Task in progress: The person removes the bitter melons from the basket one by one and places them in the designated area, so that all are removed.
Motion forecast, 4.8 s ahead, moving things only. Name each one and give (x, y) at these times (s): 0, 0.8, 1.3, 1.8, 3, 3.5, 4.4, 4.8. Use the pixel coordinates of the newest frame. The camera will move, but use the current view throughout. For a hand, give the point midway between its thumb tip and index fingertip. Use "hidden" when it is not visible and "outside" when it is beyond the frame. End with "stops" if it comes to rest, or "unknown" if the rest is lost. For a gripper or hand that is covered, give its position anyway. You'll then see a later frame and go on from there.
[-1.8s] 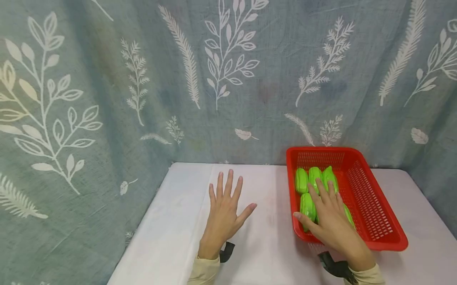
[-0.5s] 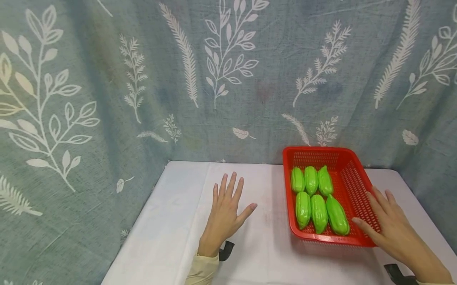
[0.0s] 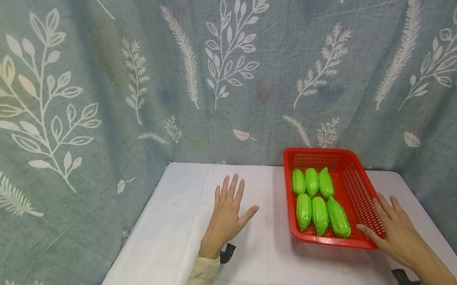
left hand: (241, 192) (250, 192) (267, 173) (290, 159) (294, 175) unknown

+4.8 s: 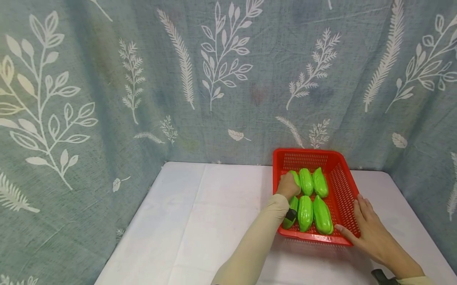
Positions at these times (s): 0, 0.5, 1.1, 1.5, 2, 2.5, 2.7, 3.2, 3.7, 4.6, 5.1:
green bitter melon: (294, 178) (295, 177) (296, 176) (297, 176) (296, 177) (294, 176) (293, 177) (284, 175) (276, 175) (266, 177) (262, 180)

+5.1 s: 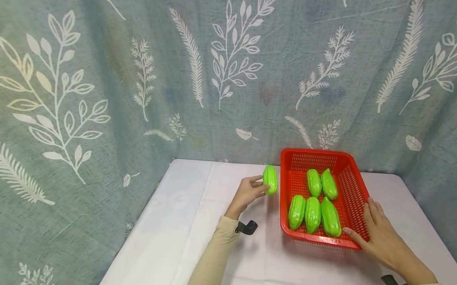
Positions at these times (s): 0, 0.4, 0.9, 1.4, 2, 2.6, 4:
green bitter melon: (270, 180) (268, 183) (267, 188) (267, 192) (267, 194) (268, 194) (271, 196)
left hand: (259, 181) (257, 184) (256, 189) (255, 193) (256, 195) stops

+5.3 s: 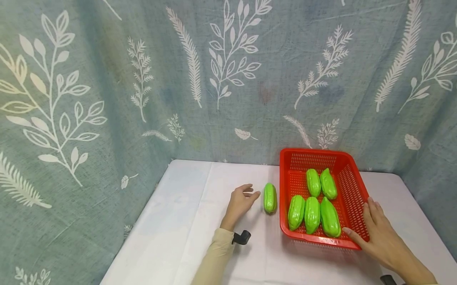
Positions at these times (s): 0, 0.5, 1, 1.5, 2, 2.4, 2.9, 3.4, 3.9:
left hand: (248, 188) (250, 175) (263, 167) (280, 161) (296, 161) (302, 163) (302, 168) (306, 173) (307, 175)

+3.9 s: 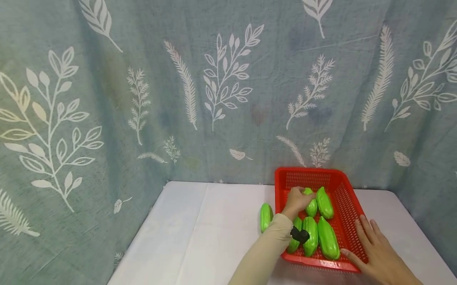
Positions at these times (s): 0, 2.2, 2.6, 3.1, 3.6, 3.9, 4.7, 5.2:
green bitter melon: (310, 203) hidden (310, 200) (306, 194) (303, 191) (299, 189) (286, 188) (272, 193)

